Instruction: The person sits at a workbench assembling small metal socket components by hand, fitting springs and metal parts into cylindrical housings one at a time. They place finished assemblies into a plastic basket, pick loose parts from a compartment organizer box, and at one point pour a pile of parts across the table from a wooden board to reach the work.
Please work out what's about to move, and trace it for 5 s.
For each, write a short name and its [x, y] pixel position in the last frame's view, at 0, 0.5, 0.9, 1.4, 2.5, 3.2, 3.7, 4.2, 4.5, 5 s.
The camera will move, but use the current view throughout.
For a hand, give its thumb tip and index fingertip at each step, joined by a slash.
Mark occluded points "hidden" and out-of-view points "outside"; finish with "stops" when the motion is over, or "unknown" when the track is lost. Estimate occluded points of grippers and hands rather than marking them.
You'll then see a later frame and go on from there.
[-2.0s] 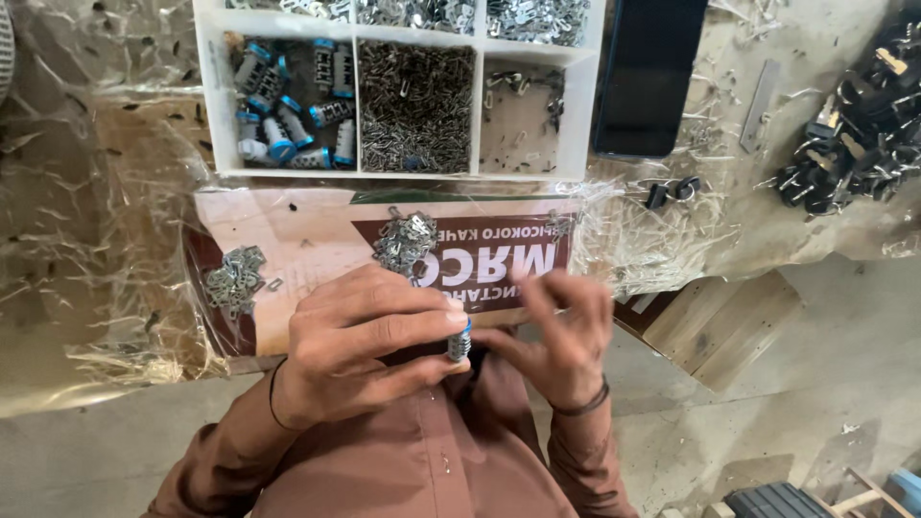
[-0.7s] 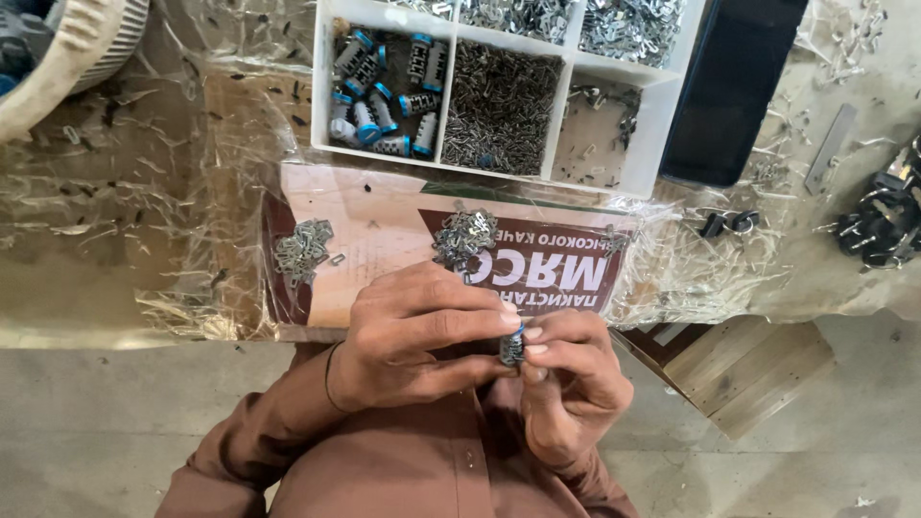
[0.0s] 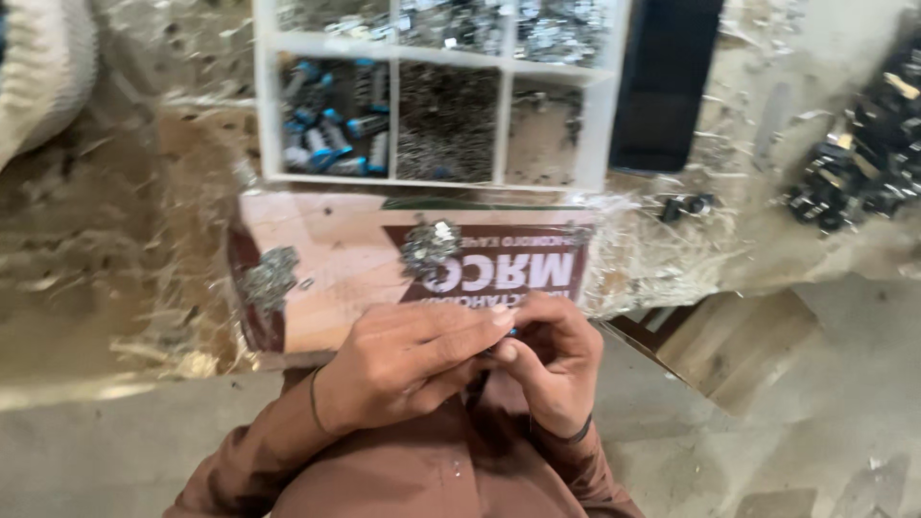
grey lock cylinder with blue cap: [505, 338] [497, 320] [497, 318] [459, 314] hidden hidden hidden hidden hidden hidden
black-headed keys on a ring: [684, 207] [705, 223] [559, 314] [499, 301] hidden hidden hidden hidden hidden hidden
left hand: [482, 359]/[498, 323] [480, 333]/[494, 316] [487, 328]/[492, 304] [459, 330]/[441, 302] [378, 399]/[406, 365] [411, 389]/[422, 359] [395, 398]/[414, 376] [416, 356]/[428, 329] [395, 335]/[319, 290] [399, 270]/[301, 185]
right hand: [501, 350]/[509, 318] [686, 234]/[708, 221] [564, 324]/[579, 302] [499, 316]/[505, 289] [596, 375]/[579, 326] [557, 441]/[538, 394] [559, 418]/[539, 377] [553, 411]/[534, 371] [554, 407]/[543, 369] [496, 358]/[485, 329]

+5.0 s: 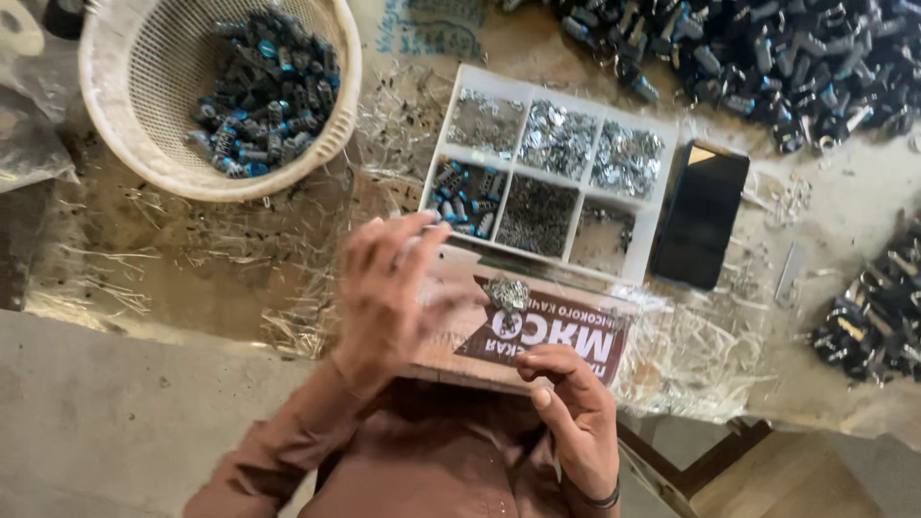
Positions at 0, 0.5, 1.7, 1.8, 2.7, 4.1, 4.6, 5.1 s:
left hand: [483, 294]/[443, 225] [456, 166]/[474, 154] [472, 201]/[474, 181] [470, 198]/[471, 184] [472, 207]/[474, 177] [523, 185]/[516, 124] [522, 183]/[526, 129] [516, 180]/[523, 125]
right hand: [533, 389]/[528, 366] [543, 316]/[541, 288] [520, 243]/[532, 209] [518, 244]/[529, 209] [522, 231]/[532, 203] [567, 192]/[584, 170] [536, 164]/[544, 155] [538, 174]/[540, 167]

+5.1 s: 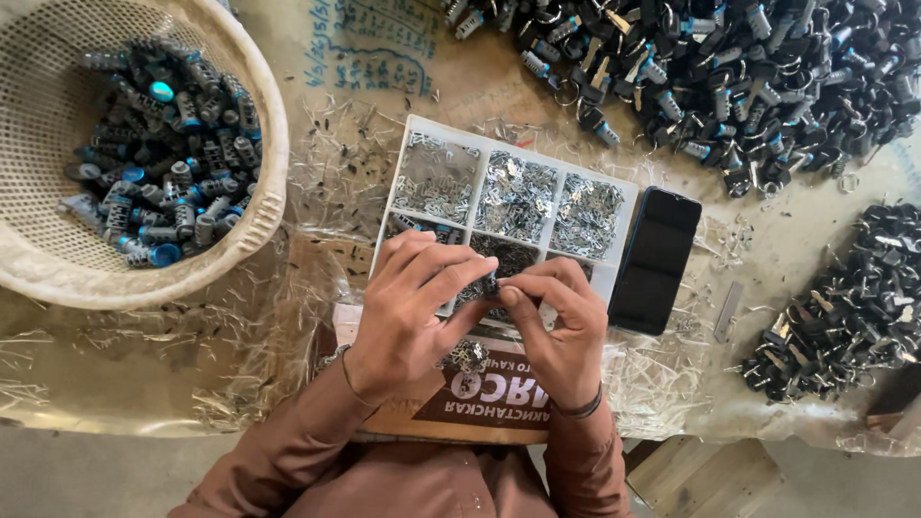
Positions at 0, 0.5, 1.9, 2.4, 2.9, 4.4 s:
right hand: [505, 289]/[507, 282] [503, 295]/[506, 283] [514, 282]/[515, 271] [507, 290]/[507, 283] [509, 273]/[523, 261] [495, 293]/[499, 278]

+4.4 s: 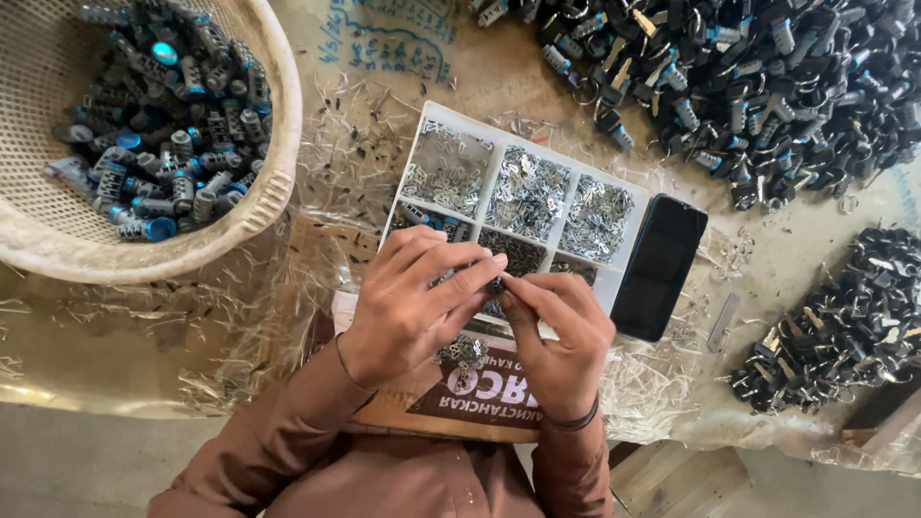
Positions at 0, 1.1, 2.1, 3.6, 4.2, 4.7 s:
left hand: [478, 294]/[499, 256] [477, 295]/[499, 260] [493, 297]/[499, 256] [489, 306]/[500, 268] stops
right hand: [504, 293]/[510, 278] [505, 294]/[508, 281] [520, 259]/[532, 254] [513, 286]/[515, 279] [518, 289]/[517, 284] [523, 281]/[541, 271]

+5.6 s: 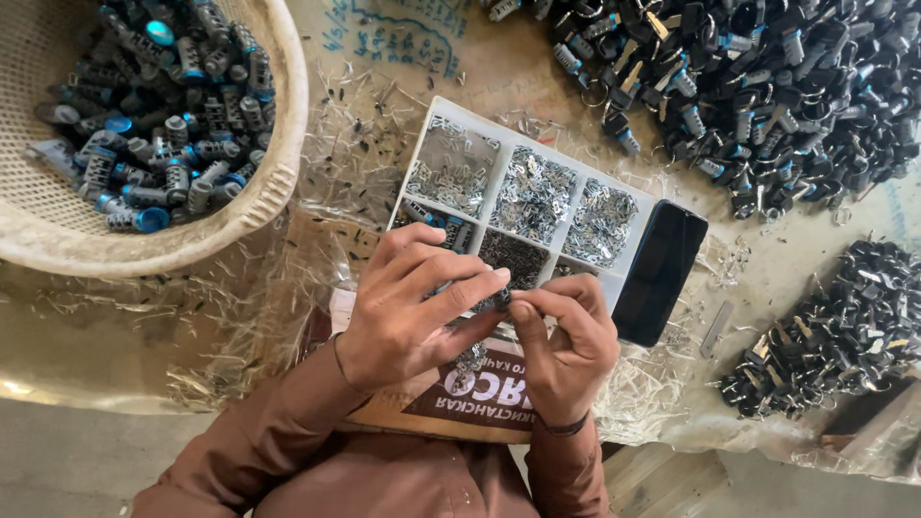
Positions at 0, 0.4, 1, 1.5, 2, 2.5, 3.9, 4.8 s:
grey lock cylinder with blue cap: [495, 299] [495, 299] [493, 301] [488, 294] [491, 296] hidden [493, 292] [476, 338]
left hand: [495, 314]/[502, 276] [499, 313]/[500, 278] [494, 317]/[498, 280] [491, 311]/[493, 269] [491, 312]/[494, 271] [488, 309]/[497, 271] [495, 309]/[494, 266] [477, 356]/[474, 308]
right hand: [519, 302]/[526, 292] [508, 302]/[522, 296] [526, 294]/[544, 283] [518, 274]/[532, 271] [513, 299]/[518, 291] [500, 300]/[515, 289] [525, 296]/[527, 293] [578, 345]/[590, 334]

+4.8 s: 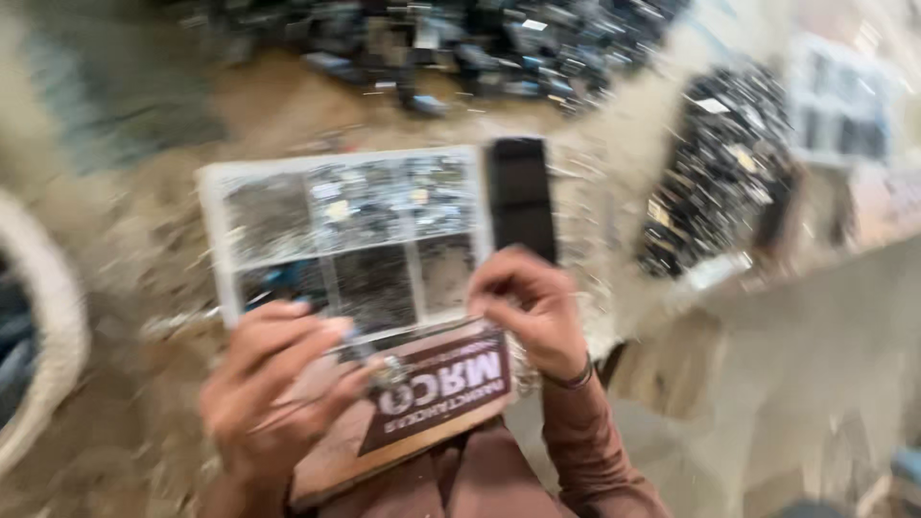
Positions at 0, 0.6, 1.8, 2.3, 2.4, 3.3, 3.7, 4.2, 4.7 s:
grey lock cylinder with blue cap: [357, 347] [364, 334] [515, 486] [463, 472] [474, 467] [484, 457] [491, 457] [478, 441] [478, 437]
left hand: [372, 360]/[335, 323] [379, 341]/[343, 315] [519, 490]/[508, 466] [470, 480]/[453, 455] [479, 476]/[467, 451] [484, 472]/[480, 441] [485, 468]/[486, 440] [479, 455]/[473, 426] [479, 450]/[472, 423]
right hand: [476, 297]/[478, 282] [715, 180]/[712, 178] [509, 442]/[518, 414] [478, 432]/[504, 389] [493, 434]/[498, 419] [493, 435]/[499, 439] [496, 435]/[494, 416] [464, 429]/[501, 368] [468, 422]/[523, 347]

